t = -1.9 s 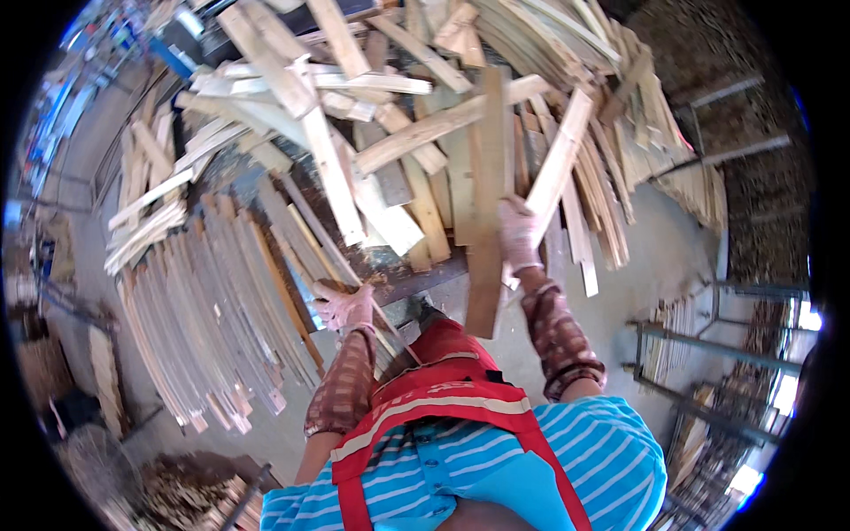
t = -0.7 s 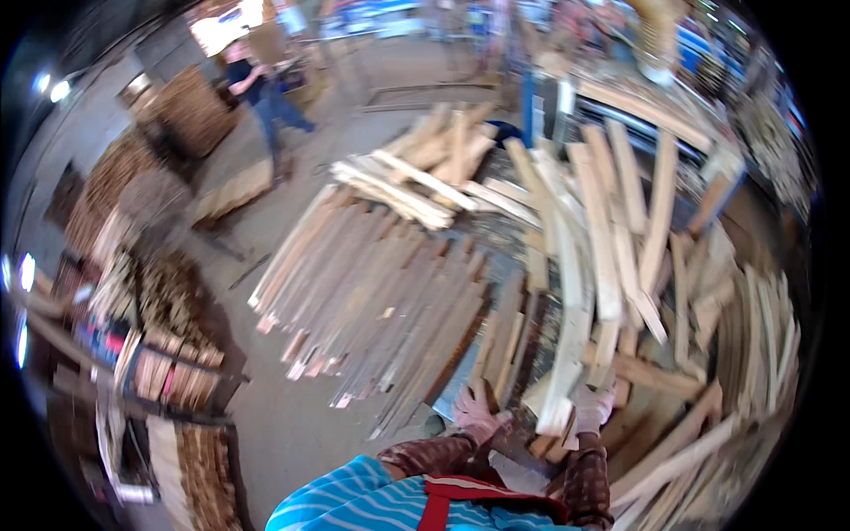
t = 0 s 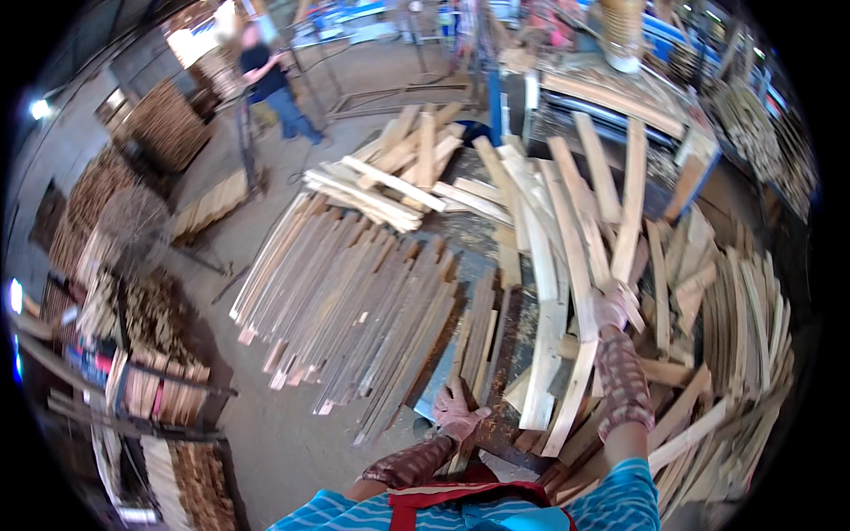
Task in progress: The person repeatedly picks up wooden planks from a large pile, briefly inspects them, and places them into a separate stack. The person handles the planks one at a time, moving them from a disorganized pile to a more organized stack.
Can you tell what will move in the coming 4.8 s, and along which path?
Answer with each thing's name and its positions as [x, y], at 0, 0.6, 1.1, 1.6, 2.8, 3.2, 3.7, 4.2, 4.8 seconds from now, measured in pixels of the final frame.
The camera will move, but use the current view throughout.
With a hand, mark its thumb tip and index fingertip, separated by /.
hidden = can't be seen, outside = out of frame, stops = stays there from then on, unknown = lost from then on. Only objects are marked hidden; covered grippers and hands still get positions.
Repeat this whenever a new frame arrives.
long tan wooden plank: [580, 212] [563, 361] [539, 352] [544, 357] [503, 325] [507, 327] [556, 338] [515, 356] [432, 358]
wooden plank with one grey face: [570, 246] [570, 246] [570, 246] [570, 246] [563, 246] [575, 301] [564, 373] [550, 366] [655, 429]
left hand: [486, 412]/[454, 380] [491, 410]/[458, 376] [467, 391]/[440, 377] [437, 382]/[426, 381] [496, 365]/[504, 362] [503, 370]/[507, 365] [543, 391]/[546, 386] [494, 415]/[501, 394] [413, 411]/[411, 390]
right hand: [590, 292]/[609, 281] [578, 393]/[575, 391] [542, 412]/[544, 408] [542, 418]/[543, 419] [561, 328]/[583, 303] [570, 372]/[559, 352] [518, 425]/[543, 406] [551, 420]/[553, 415] [613, 486]/[617, 480]

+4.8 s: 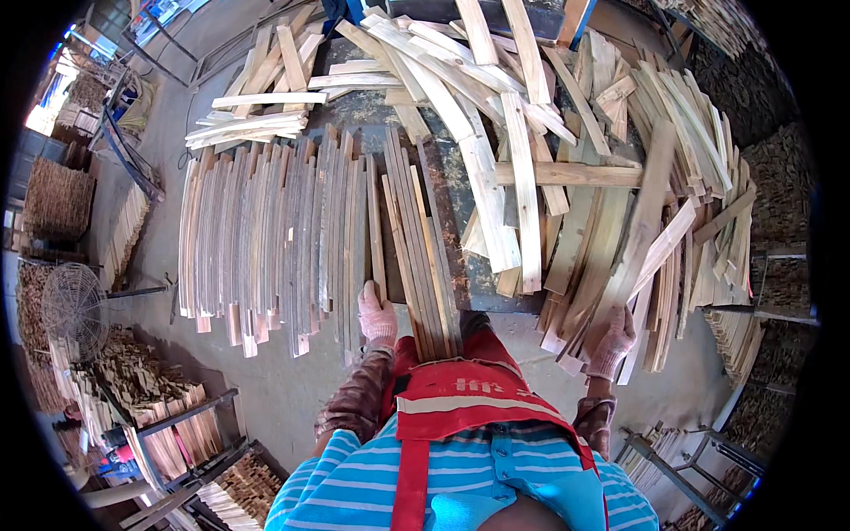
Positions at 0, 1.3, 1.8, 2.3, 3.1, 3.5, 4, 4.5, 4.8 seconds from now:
long tan wooden plank: [376, 236] [381, 237] [376, 219] stops
wooden plank with one grey face: [637, 236] [656, 272] [656, 273] [695, 251] [744, 213] [744, 213] hidden hidden hidden
short wide pale plank: [474, 20] [474, 20] [474, 20] [474, 20] [474, 20] [418, 126] [445, 144] [444, 160] [411, 159]
long plank with one dark face: hidden hidden hidden outside outside outside outside outside [468, 6]
left hand: [384, 302]/[371, 281] [378, 303]/[362, 275] [413, 258]/[380, 240] [419, 250]/[387, 239] [418, 254]/[386, 242] [417, 258]/[386, 246] [446, 224]/[414, 211] [440, 194]/[447, 194] [414, 191]/[442, 187]
right hand: [618, 308]/[618, 301] [641, 301]/[633, 301] [636, 311]/[628, 309] [667, 296]/[670, 297] [530, 155]/[534, 146] [463, 171]/[479, 144] [484, 180]/[488, 196] [446, 128]/[463, 121] [481, 136]/[476, 137]

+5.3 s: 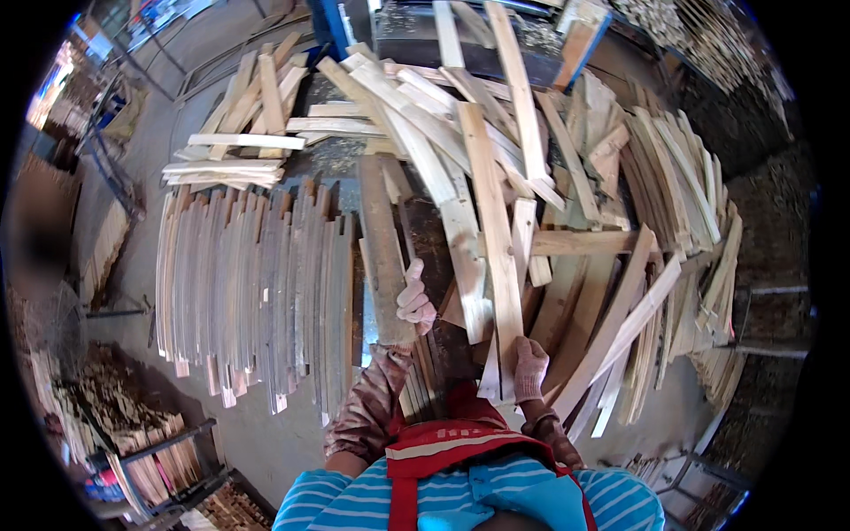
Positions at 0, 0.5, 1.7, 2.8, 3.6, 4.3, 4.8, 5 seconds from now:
short wide pale plank: [384, 248] [376, 283] [349, 307] [349, 307] hidden hidden hidden hidden
long plank with one dark face: [494, 246] [494, 263] [440, 323] [451, 347] [466, 320] [449, 304] [433, 313] [452, 325]
short grey-brown plank: [464, 269] [464, 269] [430, 276] [428, 289] [400, 289] [366, 306] [366, 331] [382, 341]
left hand: [394, 278]/[420, 265] [385, 325]/[382, 333] [417, 315]/[419, 307] [425, 288]/[429, 283] [394, 294]/[395, 286] [361, 326]/[365, 311] [374, 339]/[372, 337] [375, 328]/[365, 316]
right hand: [521, 336]/[515, 339] [521, 346]/[518, 343] [485, 350]/[448, 344] [503, 342]/[455, 341] [494, 343]/[483, 338] [487, 349]/[483, 338] [483, 353]/[479, 346] [477, 361]/[478, 362]

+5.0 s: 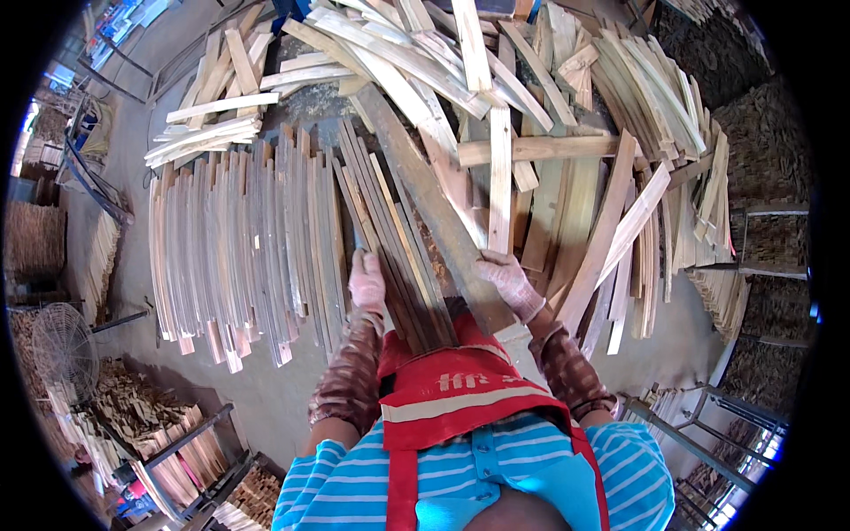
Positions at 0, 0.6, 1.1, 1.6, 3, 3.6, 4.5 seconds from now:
long plank with one dark face: [436, 210] [396, 197] [342, 226] [347, 218] [326, 219] stops
short grey-brown plank: [371, 252] [359, 209] stops
long reddish wooden plank: hidden outside outside [383, 29] [359, 211] [349, 213] [335, 192]
light brown wooden plank: hidden outside outside outside outside outside [398, 18]
left hand: [367, 259]/[356, 251] [421, 230]/[388, 216] [320, 253]/[356, 238] [355, 257]/[370, 248] [376, 275]/[372, 259] [370, 289]/[359, 272] [359, 295]/[338, 279]
right hand: [474, 267]/[475, 270] [421, 300]/[425, 285] [400, 93]/[423, 61] [424, 101]/[434, 66] [447, 120]/[470, 98] [441, 46]/[461, 31] [446, 105]/[460, 82]

